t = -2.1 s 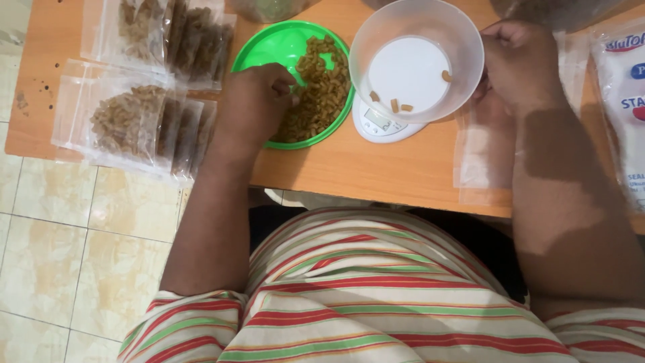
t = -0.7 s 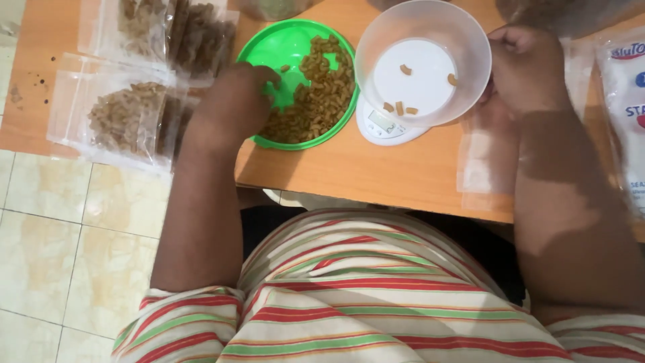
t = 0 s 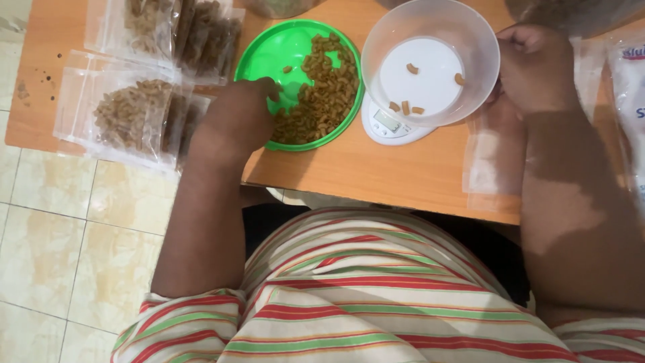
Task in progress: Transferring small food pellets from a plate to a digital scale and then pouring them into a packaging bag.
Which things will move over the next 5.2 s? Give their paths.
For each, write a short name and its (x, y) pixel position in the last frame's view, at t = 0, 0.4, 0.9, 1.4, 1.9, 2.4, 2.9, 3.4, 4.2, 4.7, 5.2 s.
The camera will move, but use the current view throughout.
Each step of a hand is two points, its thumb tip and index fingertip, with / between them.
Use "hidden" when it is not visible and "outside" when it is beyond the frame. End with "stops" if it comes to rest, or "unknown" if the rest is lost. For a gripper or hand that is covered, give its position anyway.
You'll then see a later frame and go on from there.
brown macaroni-shaped pellet: hidden hidden (310, 106) (388, 59) (402, 97) stops
brown macaroni-shaped pellet: hidden hidden hidden hidden hidden hidden hidden hidden hidden (382, 71) (406, 79)
left hand: (260, 117)/(277, 97) (284, 105)/(299, 92) (302, 108)/(311, 100) (371, 63)/(383, 59) (329, 64)/(343, 57) (278, 100)/(287, 104) (278, 104)/(290, 104) (278, 102)/(285, 89) (304, 122)/(314, 118) (373, 79)/(382, 69) (332, 59)/(343, 56)
right hand: (492, 51)/(485, 55) (490, 52)/(484, 56) (497, 56)/(482, 60) (495, 52)/(483, 58) (498, 57)/(483, 56) (502, 107)/(511, 76) (416, 139)/(469, 74) (408, 146)/(462, 73) (405, 150)/(462, 73) stops

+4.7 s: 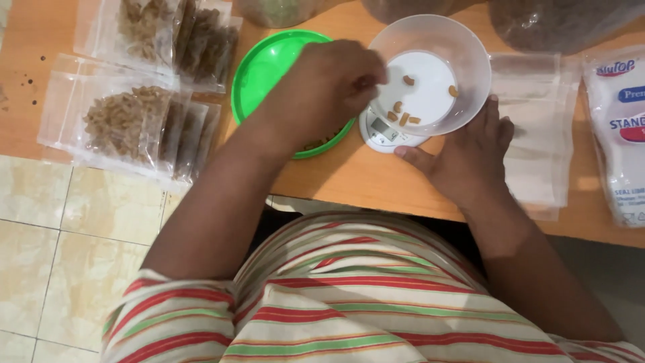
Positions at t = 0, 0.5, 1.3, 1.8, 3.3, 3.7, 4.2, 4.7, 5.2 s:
brown macaroni-shaped pellet: (379, 82) (403, 86) stops
brown macaroni-shaped pellet: hidden hidden hidden hidden (399, 92) (377, 94) stops
left hand: (372, 90)/(381, 81) (331, 69)/(341, 66) (319, 100)/(320, 101) (383, 86)/(389, 93) (382, 85)/(389, 94) (310, 62)/(320, 65) (292, 125)/(298, 109) (294, 100)/(296, 96) (408, 107)/(411, 99)

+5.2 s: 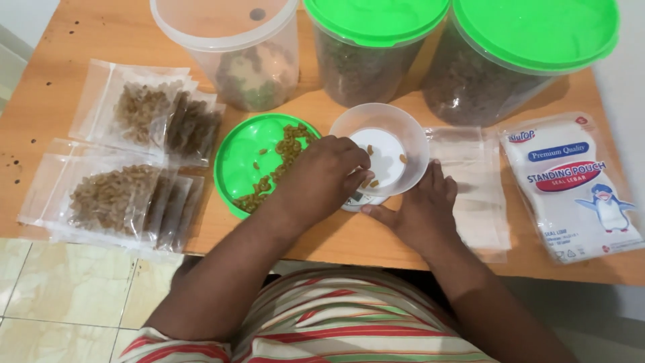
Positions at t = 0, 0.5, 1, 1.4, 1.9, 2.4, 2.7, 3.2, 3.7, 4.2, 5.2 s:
left hand: (367, 174)/(369, 167) (257, 163)/(254, 143) (291, 172)/(294, 150) (279, 174)/(283, 173) (274, 173)/(278, 169) (344, 159)/(347, 152) (344, 148)/(350, 141) (286, 180)/(284, 159) (281, 171)/(282, 170) (339, 154)/(344, 148) (290, 173)/(296, 160)

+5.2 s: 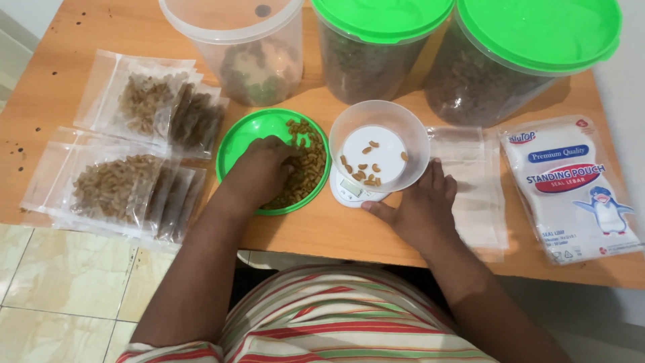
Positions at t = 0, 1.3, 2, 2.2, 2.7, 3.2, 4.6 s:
left hand: (292, 168)/(298, 156) (300, 122)/(308, 120) (299, 129)/(303, 125) (294, 129)/(298, 125) (324, 143)/(317, 136) (323, 149)/(318, 141) (341, 134)/(347, 130)

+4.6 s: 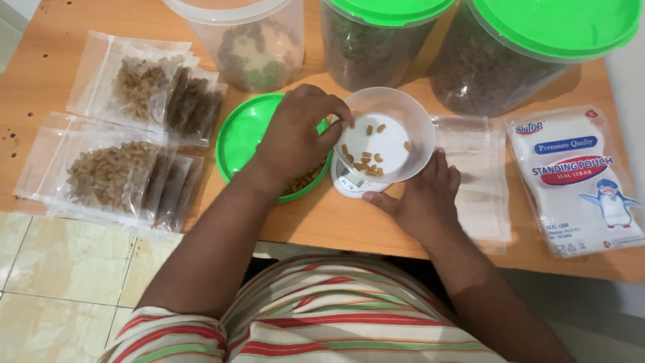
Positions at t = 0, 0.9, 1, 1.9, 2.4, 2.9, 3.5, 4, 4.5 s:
left hand: (342, 123)/(349, 119) (308, 127)/(315, 121) (311, 128)/(319, 123) (320, 140)/(319, 135) (309, 117)/(304, 109) (288, 114)/(294, 108) (279, 142)/(283, 139) (303, 124)/(308, 112) (303, 118)/(316, 114)

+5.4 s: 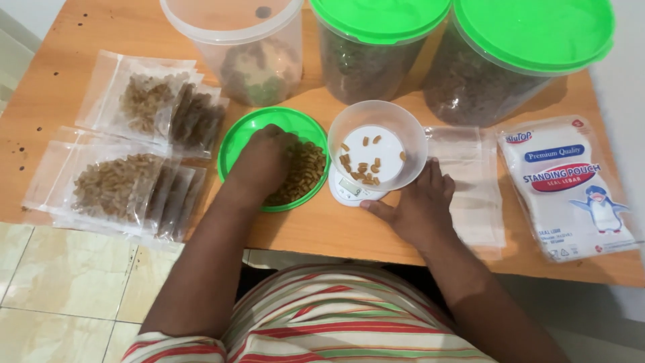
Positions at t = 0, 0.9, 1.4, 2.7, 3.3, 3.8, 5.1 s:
left hand: (288, 150)/(293, 145) (283, 144)/(291, 144) (344, 150)/(352, 149) (261, 155)/(270, 149) (262, 161)/(267, 162) (320, 142)/(330, 139) (258, 167)/(264, 164)

